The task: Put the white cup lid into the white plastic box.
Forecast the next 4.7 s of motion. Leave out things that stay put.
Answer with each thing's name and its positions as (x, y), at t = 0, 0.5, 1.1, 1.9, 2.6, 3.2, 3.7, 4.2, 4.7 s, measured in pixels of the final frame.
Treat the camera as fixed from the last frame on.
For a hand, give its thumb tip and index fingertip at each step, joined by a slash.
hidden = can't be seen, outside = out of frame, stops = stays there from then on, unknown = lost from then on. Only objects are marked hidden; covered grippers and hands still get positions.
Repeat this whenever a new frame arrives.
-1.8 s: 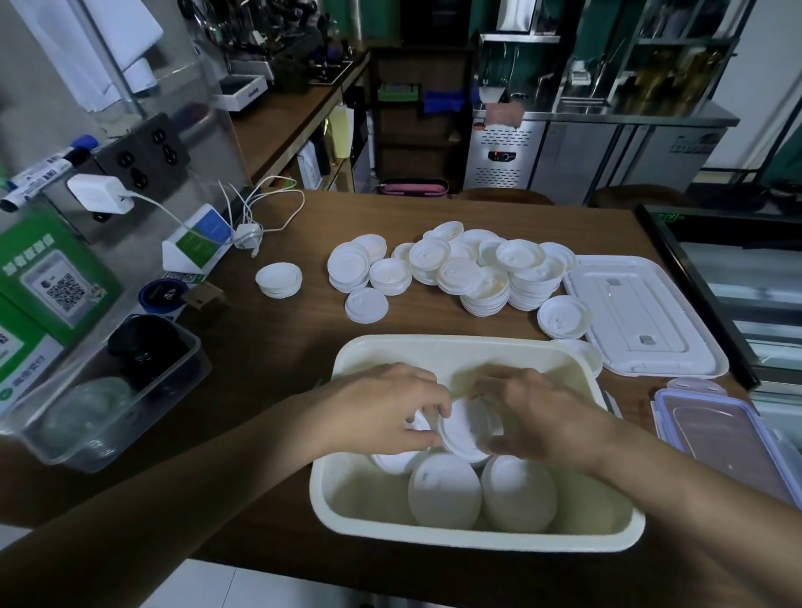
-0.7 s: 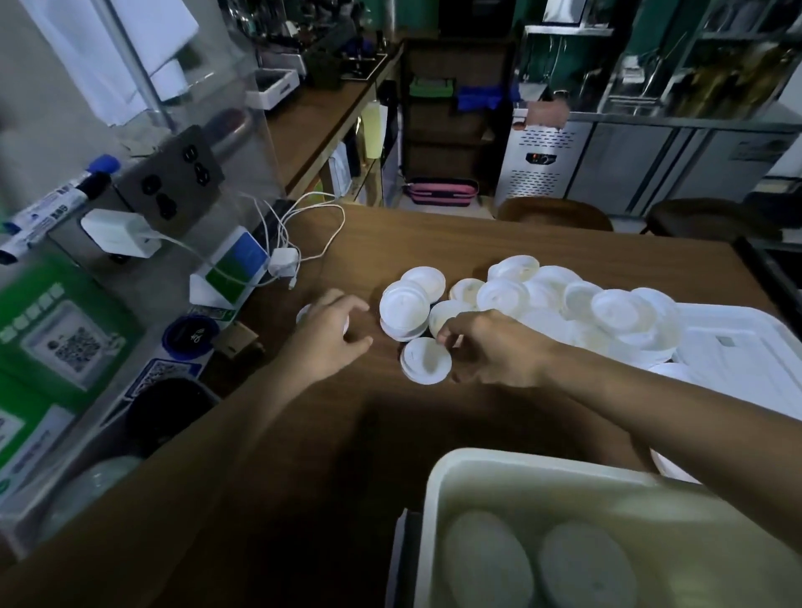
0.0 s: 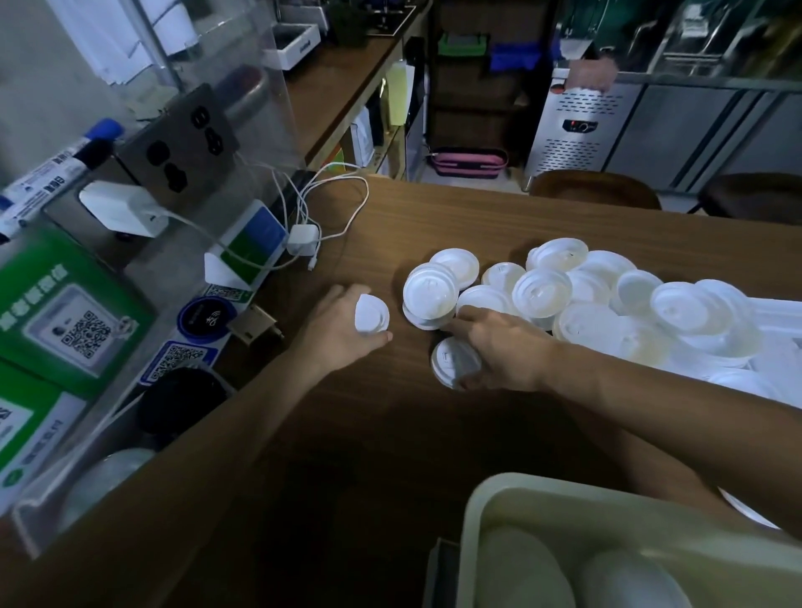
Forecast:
small stack of white cup lids: (370, 315) (404, 351) (495, 437) outside outside (533, 582) (527, 571) (535, 584) (529, 578)
small stack of white cup lids: (455, 361) (475, 381) (620, 445) outside (625, 593) (619, 583) (615, 580) (633, 601) (634, 601)
left hand: (392, 337)/(368, 290) (427, 389)/(416, 318) (503, 524)/(497, 360) outside outside/(567, 566) (535, 574)/(531, 532) (510, 567)/(543, 518) (529, 573)/(552, 535) (572, 510)/(575, 443)
right hand: (455, 383)/(437, 328) (477, 419)/(462, 363) (636, 547)/(629, 437) outside/(669, 606) outside/(638, 568) outside/(639, 575) outside/(619, 548) outside/(633, 561) (632, 530)/(627, 452)

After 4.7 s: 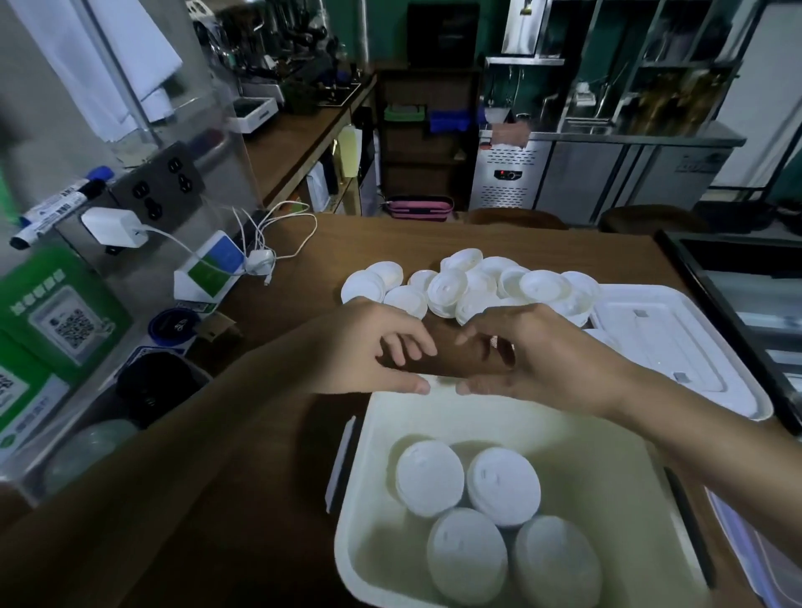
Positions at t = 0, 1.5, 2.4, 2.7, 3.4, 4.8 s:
small stack of white cup lids: hidden (362, 345) (408, 372) (441, 424) (442, 472) (430, 479)
small stack of white cup lids: (406, 301) (403, 305) (491, 357) (526, 424) (499, 479) (504, 483)
left hand: (427, 387)/(433, 352) (373, 372)/(372, 329) (418, 425)/(434, 332) (439, 482)/(463, 365) (424, 511)/(447, 435) (451, 469)/(466, 422)
right hand: (458, 389)/(459, 348) (396, 330)/(397, 287) (492, 411)/(486, 319) (533, 483)/(516, 386) (523, 518)/(496, 436) (493, 481)/(481, 417)

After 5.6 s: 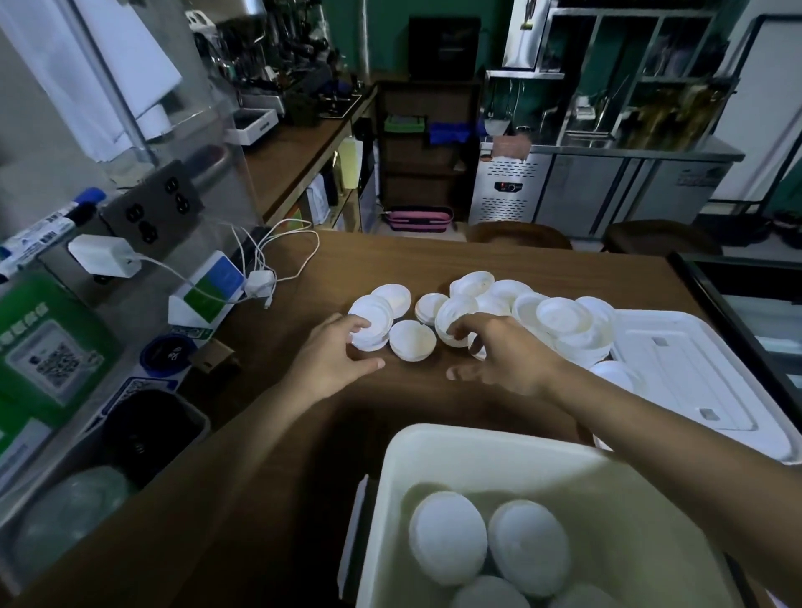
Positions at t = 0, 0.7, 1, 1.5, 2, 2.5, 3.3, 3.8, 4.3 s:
small stack of white cup lids: (370, 318) (374, 320) (371, 326) (382, 347) (407, 362) (476, 486) (475, 570) (504, 594) outside
small stack of white cup lids: (412, 340) (410, 340) (416, 345) (431, 362) (483, 353) (555, 471) (594, 589) outside outside
left hand: (383, 363)/(368, 323) (390, 341)/(360, 295) (385, 346)/(360, 303) (391, 373)/(384, 327) (415, 404)/(415, 332) (488, 552)/(508, 441) outside/(505, 543) outside/(530, 569) outside/(528, 589)
right hand: (448, 374)/(449, 333) (405, 360)/(410, 312) (410, 368)/(410, 313) (431, 383)/(421, 320) (488, 395)/(460, 318) (566, 534)/(533, 431) outside/(579, 561) outside/(587, 580) outside/(586, 590)

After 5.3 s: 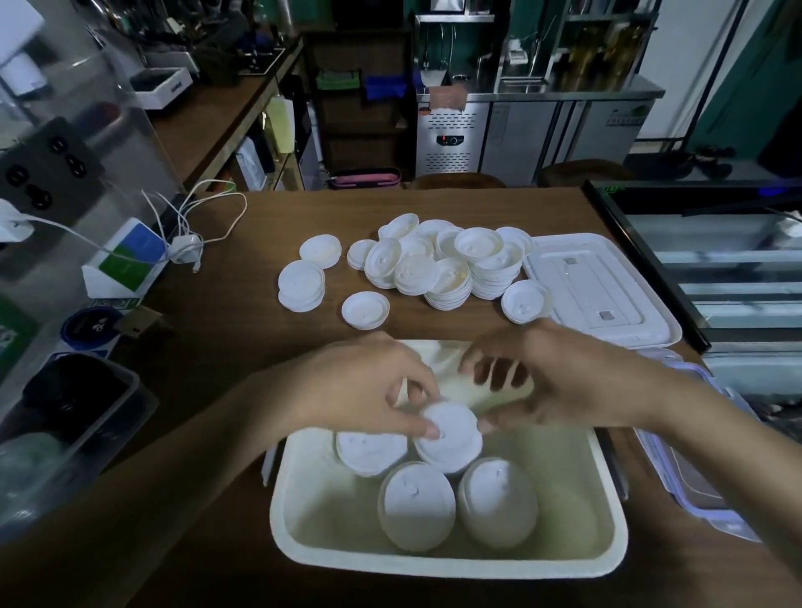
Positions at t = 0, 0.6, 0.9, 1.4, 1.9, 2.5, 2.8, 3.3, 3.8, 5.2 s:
small stack of white cup lids: (365, 310) (365, 310) (370, 309) (364, 299) (364, 307) (385, 415) (380, 436) (374, 443) (393, 439) (392, 441)
small stack of white cup lids: (416, 275) (416, 275) (412, 273) (412, 265) (436, 277) (460, 403) (444, 429) (442, 431) (451, 430) (458, 427)
left hand: (440, 432)/(440, 402) (380, 312)/(372, 281) (381, 332)/(363, 293) (375, 321)/(369, 273) (363, 348)/(371, 260) (387, 459)/(396, 385) (373, 457)/(394, 401) (361, 467)/(382, 410) (389, 462)/(392, 411) (309, 312)/(291, 275)
right hand: (480, 431)/(464, 379) (427, 292)/(425, 257) (406, 292)/(406, 242) (405, 285)/(403, 250) (427, 312)/(423, 248) (455, 456)/(439, 373) (447, 468)/(439, 392) (456, 450)/(423, 397) (461, 452)/(439, 400) (357, 298)/(351, 266)

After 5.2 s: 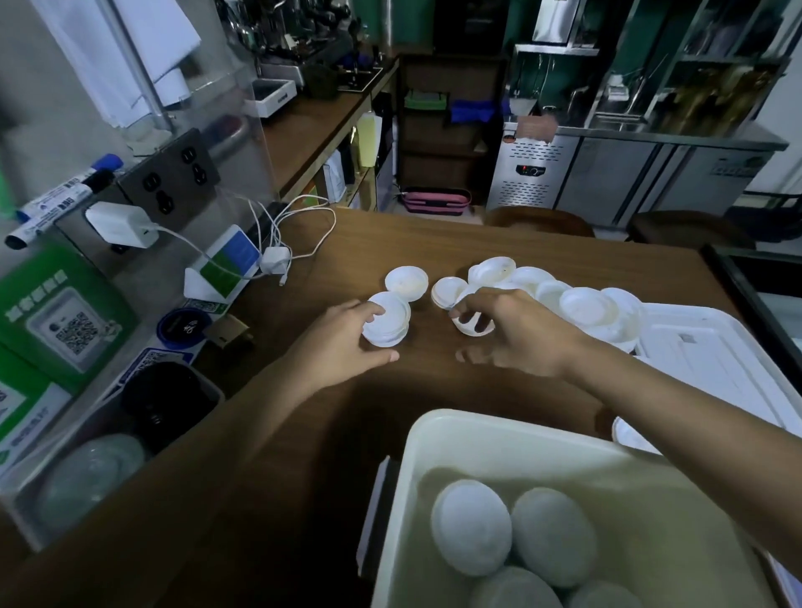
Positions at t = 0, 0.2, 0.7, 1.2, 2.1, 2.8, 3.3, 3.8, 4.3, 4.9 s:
small stack of white cup lids: (386, 318) (388, 315) (391, 329) (382, 340) (385, 335) (516, 458) (529, 570) (509, 584) (506, 599) outside
small stack of white cup lids: (406, 282) (406, 282) (406, 282) (405, 282) (442, 295) (603, 437) (634, 570) outside stops
left hand: (399, 357)/(383, 311) (403, 338)/(377, 287) (408, 347)/(382, 306) (397, 358)/(377, 315) (401, 363)/(392, 307) (538, 556)/(558, 404) outside/(576, 528) outside/(522, 577) outside/(533, 557) outside/(565, 564)
right hand: (458, 357)/(454, 318) (447, 350)/(440, 312) (432, 336)/(423, 301) (400, 299)/(415, 268) (445, 325)/(439, 274) (611, 508)/(606, 391) outside/(603, 521) outside/(611, 577) outside/(609, 590) outside/(605, 580)

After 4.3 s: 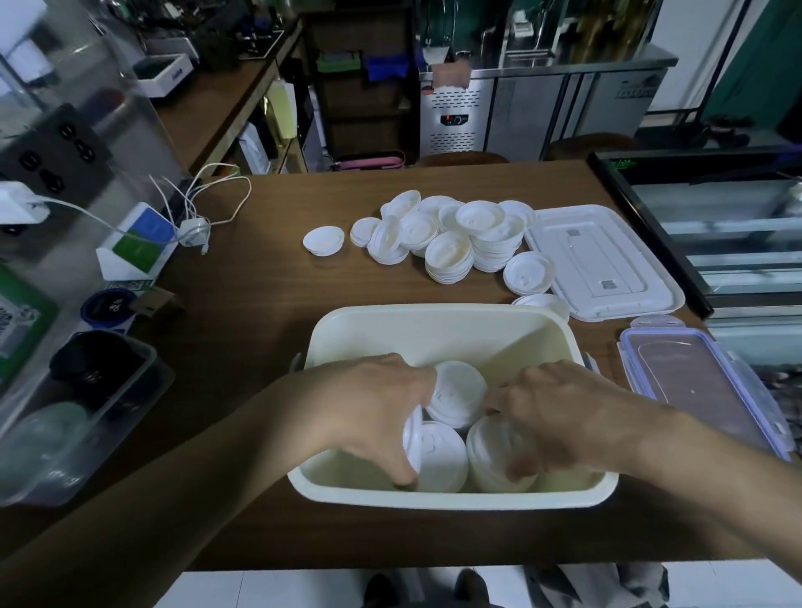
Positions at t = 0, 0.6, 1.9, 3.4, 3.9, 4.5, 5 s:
small stack of white cup lids: (414, 440) (427, 451) (435, 453) hidden hidden (431, 463) (431, 463)
tall stack of white cup lids: (449, 257) (449, 257) (449, 257) (457, 244) (438, 273) (427, 260) (440, 238)
left hand: (409, 477)/(427, 402) (444, 465)/(454, 402) (432, 463)/(462, 427) (468, 262)/(458, 245) (448, 279)/(439, 255) (440, 260)/(430, 236) (430, 260)/(427, 214)
right hand: (505, 462)/(491, 415) (507, 462)/(491, 411) (496, 480)/(461, 418) (485, 285)/(490, 265) (450, 297)/(447, 251) (430, 283)/(425, 246) (446, 276)/(436, 221)

